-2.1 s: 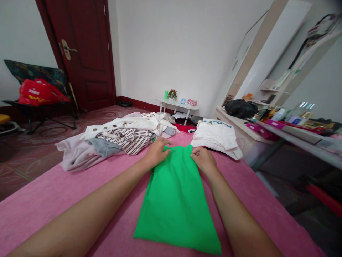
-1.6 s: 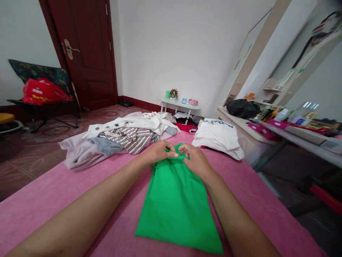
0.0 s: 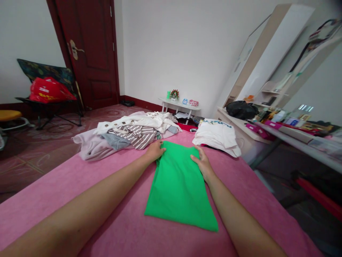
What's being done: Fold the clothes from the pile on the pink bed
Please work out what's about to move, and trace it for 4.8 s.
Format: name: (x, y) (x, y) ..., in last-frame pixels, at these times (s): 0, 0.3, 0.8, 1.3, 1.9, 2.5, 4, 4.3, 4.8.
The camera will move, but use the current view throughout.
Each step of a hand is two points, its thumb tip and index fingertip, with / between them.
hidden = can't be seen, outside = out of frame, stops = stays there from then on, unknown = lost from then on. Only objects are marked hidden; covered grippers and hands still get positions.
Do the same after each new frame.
green shirt: (180, 182) (181, 181) (182, 184) (180, 193) (175, 186) (170, 184) (176, 187) (176, 188) (176, 190)
left hand: (165, 149)/(163, 144) (164, 166)/(155, 172) (159, 205)/(150, 208) (183, 185)/(183, 167) (158, 156)/(153, 159) (156, 156)/(154, 159) (162, 156)/(157, 160) stops
right hand: (192, 156)/(194, 146) (202, 178)/(200, 169) (201, 208)/(196, 195) (182, 164)/(178, 153) (175, 167)/(165, 160) (169, 166)/(163, 170) (169, 167)/(169, 167) (166, 167)/(167, 166) (168, 174)/(169, 171)

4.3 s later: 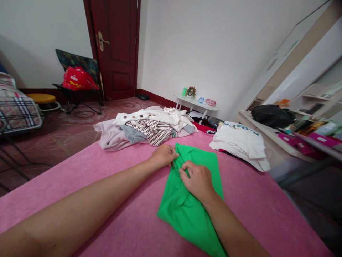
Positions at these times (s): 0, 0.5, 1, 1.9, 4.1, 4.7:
left hand: (178, 155)/(174, 159) (177, 154)/(174, 158) (177, 152)/(174, 157) (189, 169)/(186, 167) (177, 166)/(178, 163) (191, 180)/(190, 177)
right hand: (182, 170)/(184, 169) (184, 178)/(185, 174) (185, 183)/(182, 181) (198, 168)/(197, 166) (220, 158)/(219, 162) (226, 156)/(227, 164)

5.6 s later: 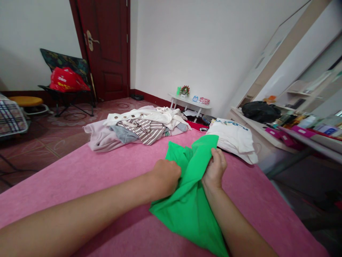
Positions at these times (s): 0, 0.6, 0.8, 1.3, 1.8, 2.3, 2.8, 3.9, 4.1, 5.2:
green shirt: (190, 190) (185, 193) (186, 193) (186, 193) (186, 192) (188, 193) hidden (199, 171) (197, 158) (246, 117)
left hand: (175, 179)/(173, 180) (171, 151)/(170, 153) (183, 179)/(183, 157) (175, 162)/(173, 148) (170, 154)/(172, 147) (182, 158)/(174, 143) unknown
right hand: (213, 150)/(213, 156) (195, 148)/(191, 148) (189, 155)/(186, 148) (200, 157)/(203, 150) (206, 157)/(207, 150) (199, 154)/(200, 155) unknown

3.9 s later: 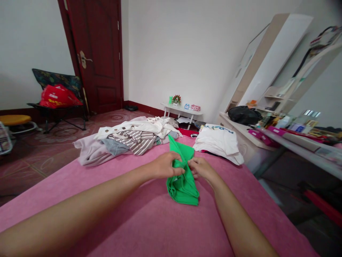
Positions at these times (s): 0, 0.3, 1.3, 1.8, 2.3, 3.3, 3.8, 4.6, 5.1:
green shirt: (182, 175) (182, 163) (226, 122) (223, 137) (217, 134) (220, 136) stops
white long-sleeved top with buttons: (140, 128) (140, 128) (140, 128) (140, 128) (140, 128) (140, 128) (140, 128) (140, 128) (149, 122)
left hand: (183, 174)/(181, 169) (200, 212)/(203, 194) (173, 158)/(173, 164) (174, 157)/(173, 164) (173, 157)/(174, 163) (173, 158)/(174, 164) (173, 159)/(174, 164) (153, 145)/(158, 144) (127, 114)/(126, 114)
right hand: (186, 161)/(189, 166) (181, 163)/(186, 156) (224, 121)/(227, 118) (235, 133)/(237, 134) (214, 138)/(216, 136) (180, 159)/(179, 155) stops

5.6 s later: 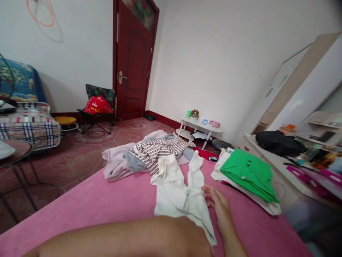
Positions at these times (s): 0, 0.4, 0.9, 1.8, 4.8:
white long-sleeved top with buttons: (181, 200) (183, 215) (184, 217) (201, 226) (203, 199)
left hand: outside (190, 221)/(194, 204) (188, 217)/(188, 212) (183, 201)/(185, 189) (169, 173)/(171, 159)
right hand: (211, 188)/(206, 186) (196, 196)/(197, 191) (202, 192)/(206, 196) (214, 198)/(214, 195) (259, 185)/(264, 185)

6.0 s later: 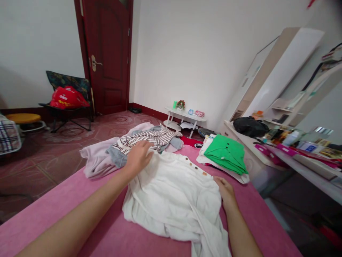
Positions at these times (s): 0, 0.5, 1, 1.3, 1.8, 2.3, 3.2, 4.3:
white long-sleeved top with buttons: (174, 194) (178, 200) (168, 197) (167, 195) (172, 211) (186, 183) (181, 178) (180, 193)
left hand: (154, 153)/(155, 148) outside (124, 162)/(126, 154) (143, 164)/(143, 160) (134, 201)/(139, 193) (153, 136)/(159, 128) (155, 191)/(167, 181) (147, 170)/(147, 170)
right hand: (214, 178)/(215, 178) (215, 183)/(217, 180) (204, 177)/(209, 171) (198, 184)/(200, 171) (218, 207)/(206, 194) (236, 171)/(240, 159) unknown

